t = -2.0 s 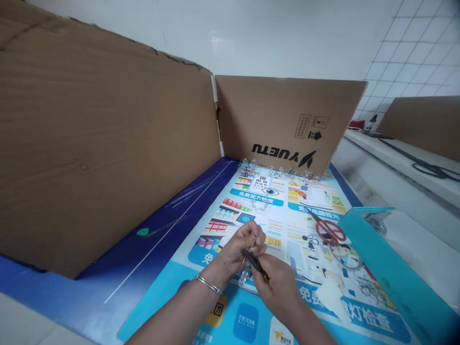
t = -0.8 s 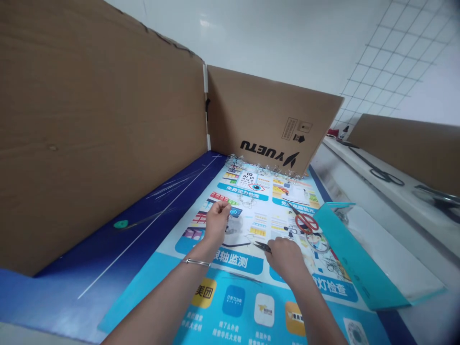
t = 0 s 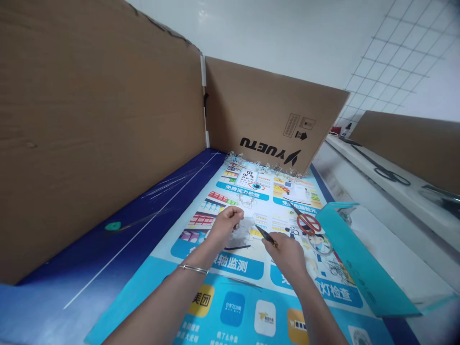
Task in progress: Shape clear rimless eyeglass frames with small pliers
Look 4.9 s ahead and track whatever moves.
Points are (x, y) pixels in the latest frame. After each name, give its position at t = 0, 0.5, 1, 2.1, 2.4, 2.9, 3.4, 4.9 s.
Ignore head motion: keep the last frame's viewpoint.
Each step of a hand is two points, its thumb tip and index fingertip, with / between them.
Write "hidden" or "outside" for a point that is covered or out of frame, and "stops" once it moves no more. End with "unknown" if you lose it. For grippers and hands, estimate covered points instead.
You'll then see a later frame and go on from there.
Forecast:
clear rimless eyeglass frame: (241, 228) (249, 233) (252, 239) (248, 235) (248, 235) (249, 236) (252, 240) (254, 240)
left hand: (244, 215)/(244, 216) (253, 220)/(253, 223) (256, 234)/(257, 238) (251, 224)/(252, 224) (251, 224)/(252, 225) (252, 224)/(252, 226) (255, 229)/(254, 229) (256, 232)/(254, 232)
right hand: (266, 241)/(269, 243) (270, 238)/(272, 240) (267, 243)/(269, 246) (259, 245)/(262, 249) (260, 245)/(262, 247) (260, 245)/(261, 248) (264, 242)/(263, 246) (264, 242)/(264, 247)

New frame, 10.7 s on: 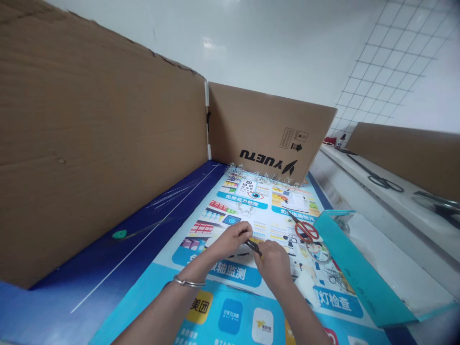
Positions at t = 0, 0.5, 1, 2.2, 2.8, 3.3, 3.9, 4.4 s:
small pliers with yellow handles: (254, 247) (254, 247) (254, 248) (258, 244) (259, 243) (260, 242) (266, 238) (269, 237)
clear rimless eyeglass frame: (244, 245) (245, 245) (244, 246) (247, 246) (248, 244) (248, 242) (251, 243) (254, 243)
right hand: (258, 252)/(260, 252) (257, 252)/(260, 253) (257, 252)/(259, 254) (255, 247)/(252, 248) (256, 246)/(256, 253) (257, 245)/(257, 250) (260, 242)/(258, 244) (264, 240)/(262, 244)

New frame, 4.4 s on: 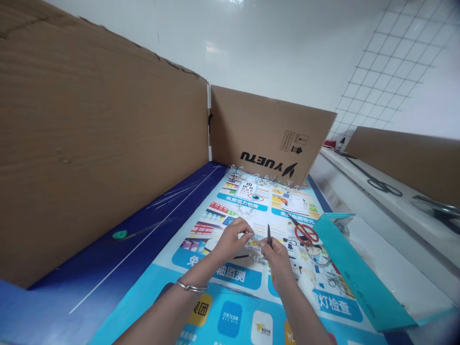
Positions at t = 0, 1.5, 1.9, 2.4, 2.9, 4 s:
small pliers with yellow handles: (270, 239) (271, 244) (272, 244) (267, 244) (260, 244) (253, 249)
left hand: (251, 233)/(254, 237) (248, 235)/(249, 238) (249, 234)/(249, 237) (249, 231)/(249, 235) (251, 235)/(252, 239) (245, 228)/(245, 232)
right hand: (264, 242)/(262, 246) (265, 241)/(263, 244) (265, 241)/(264, 243) (261, 243)/(259, 247) (257, 247)/(257, 253) (253, 254)/(253, 247)

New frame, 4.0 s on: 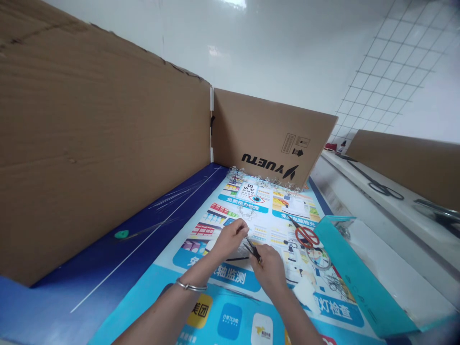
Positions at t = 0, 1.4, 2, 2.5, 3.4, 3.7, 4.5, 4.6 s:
small pliers with yellow handles: (254, 251) (250, 251) (247, 260) (246, 262) (253, 248) (255, 248) stops
left hand: (246, 229)/(246, 233) (250, 233)/(250, 237) (252, 238)/(253, 243) (251, 236)/(252, 241) (247, 226)/(247, 231) (249, 229)/(249, 233) (252, 233)/(251, 237) (252, 234)/(251, 238)
right hand: (254, 255)/(253, 249) (252, 256)/(252, 253) (250, 264)/(251, 263) (249, 264)/(250, 263) (254, 254)/(253, 243) (255, 253)/(257, 243) (257, 253)/(258, 246) (257, 254)/(259, 247)

